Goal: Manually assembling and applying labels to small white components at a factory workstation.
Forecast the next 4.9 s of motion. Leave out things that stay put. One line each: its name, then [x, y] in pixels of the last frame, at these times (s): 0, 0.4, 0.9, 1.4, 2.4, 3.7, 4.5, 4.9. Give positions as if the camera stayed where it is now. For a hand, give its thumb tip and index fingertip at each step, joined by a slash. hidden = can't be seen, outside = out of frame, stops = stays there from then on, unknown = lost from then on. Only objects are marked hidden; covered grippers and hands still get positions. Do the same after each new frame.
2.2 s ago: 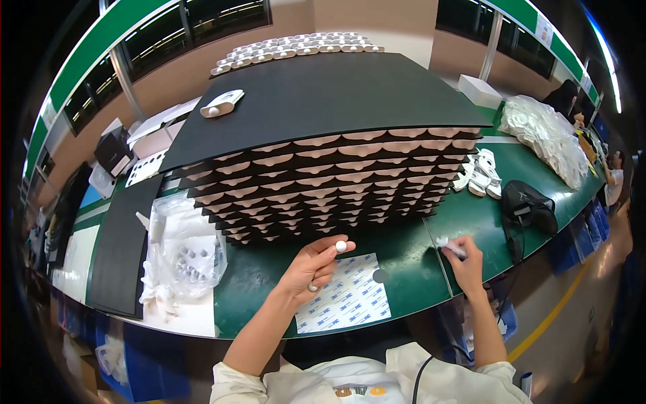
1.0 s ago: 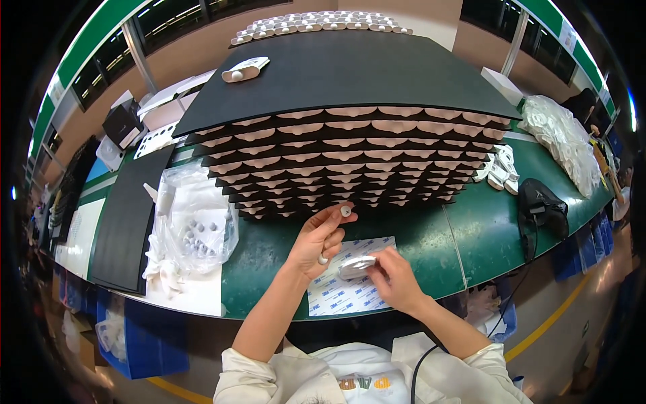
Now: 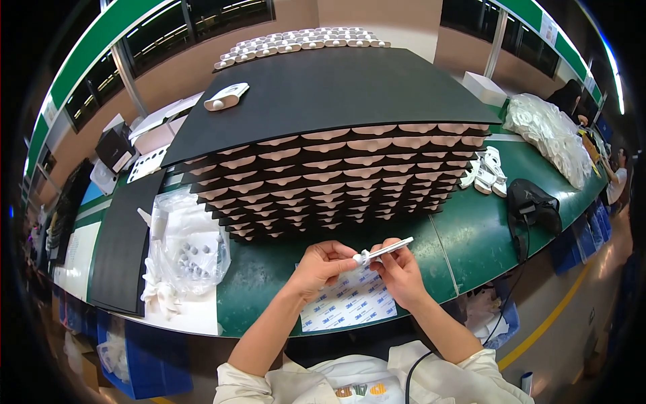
white plastic housing: [389, 249] [358, 243] [256, 85] stops
white plastic housing: hidden hidden hidden hidden [393, 255] [391, 244] [373, 249] [346, 231]
small white round cap: hidden hidden [305, 266] [323, 236] [334, 233] [351, 248] [353, 270] [333, 257]
left hand: [356, 265]/[355, 259] [348, 263]/[344, 258] [316, 238]/[317, 230] [313, 224]/[329, 235] [330, 236]/[336, 226] [347, 253]/[348, 244] [351, 278]/[346, 266] [219, 278]/[204, 267]
right hand: [384, 252]/[384, 250] [372, 237]/[369, 226] [263, 73]/[278, 73] [491, 73]/[490, 71] [408, 259]/[405, 252] [385, 250]/[385, 247] [368, 255]/[366, 248] [352, 242]/[346, 229]

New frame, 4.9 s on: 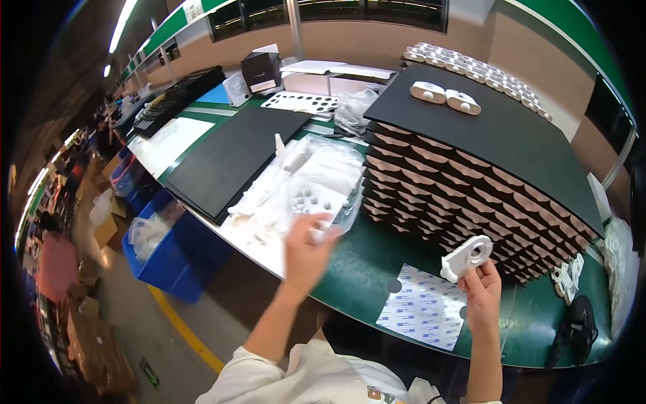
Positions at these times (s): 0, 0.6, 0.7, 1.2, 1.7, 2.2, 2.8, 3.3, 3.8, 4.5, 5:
white plastic housing: [467, 258] [367, 257] [372, 253] [371, 290] [508, 112] [485, 109] stops
small white round cap: [444, 273] [362, 273] hidden hidden hidden hidden hidden hidden hidden hidden hidden
white wiping cloth: [257, 217] [305, 256] [352, 263] [329, 256] [242, 203] [240, 211] stops
left hand: [336, 238]/[328, 220] [299, 260]/[293, 258] [334, 275]/[329, 270] [304, 271]/[302, 269] [251, 209]/[245, 209] [282, 209]/[276, 200] [283, 190]/[268, 179] [270, 175]/[263, 164] [250, 241]/[244, 231] [260, 260]/[255, 247] [277, 241]/[263, 236]
right hand: [467, 269]/[466, 256] [379, 258]/[381, 243] [374, 261]/[376, 243] [391, 297]/[382, 258] [520, 112]/[520, 105] [481, 116]/[482, 109] [584, 123]/[580, 113] [570, 258]/[580, 261] [558, 261]/[560, 267] [524, 200]/[528, 195] [555, 228]/[557, 225]

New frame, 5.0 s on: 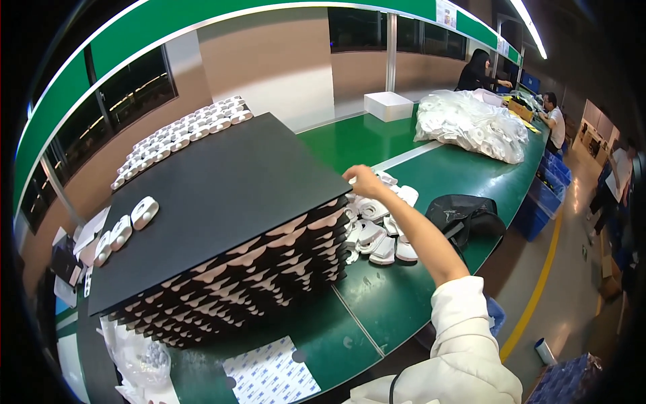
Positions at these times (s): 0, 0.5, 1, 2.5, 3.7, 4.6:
white plastic housing: [352, 182] [388, 275] [357, 351] [288, 342] [266, 364] [162, 198]
small white round cap: hidden hidden [222, 375] [249, 346] [254, 375] hidden
left hand: [159, 401]/[153, 403] outside/[156, 401] [214, 365]/[228, 372] [246, 350]/[247, 338] [274, 380]/[250, 368] [205, 333]/[210, 338]
right hand: [347, 187]/[347, 182] [398, 281]/[395, 253] [357, 346]/[347, 333] [286, 348]/[283, 343] [273, 365]/[266, 359] [153, 183]/[165, 168]

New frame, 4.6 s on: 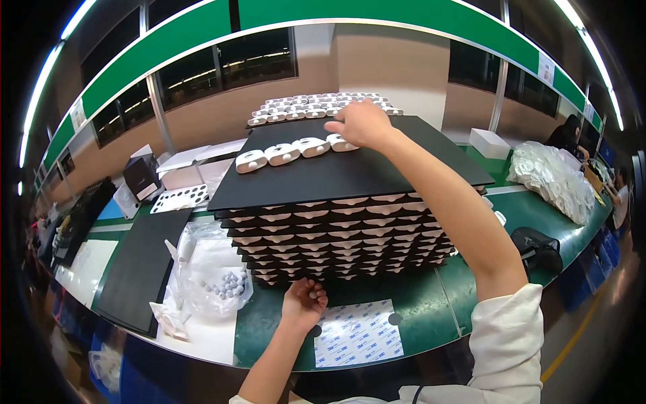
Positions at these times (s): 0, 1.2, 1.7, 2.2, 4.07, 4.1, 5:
white plastic housing: hidden hidden hidden hidden [357, 327] [358, 325] [392, 299]
small white round cap: hidden hidden hidden [337, 285] [343, 287] [345, 288] [365, 309]
left hand: [305, 279]/[309, 284] [316, 286]/[319, 281] [317, 276]/[326, 284] [333, 288]/[337, 276] [341, 289]/[344, 281] [342, 290]/[345, 282] [361, 315]/[365, 304]
right hand: [328, 129]/[337, 123] [248, 161]/[257, 151] [508, 119]/[504, 111] [468, 236]/[481, 235] [375, 325]/[371, 320] [375, 324]/[372, 319] [392, 301]/[387, 297]

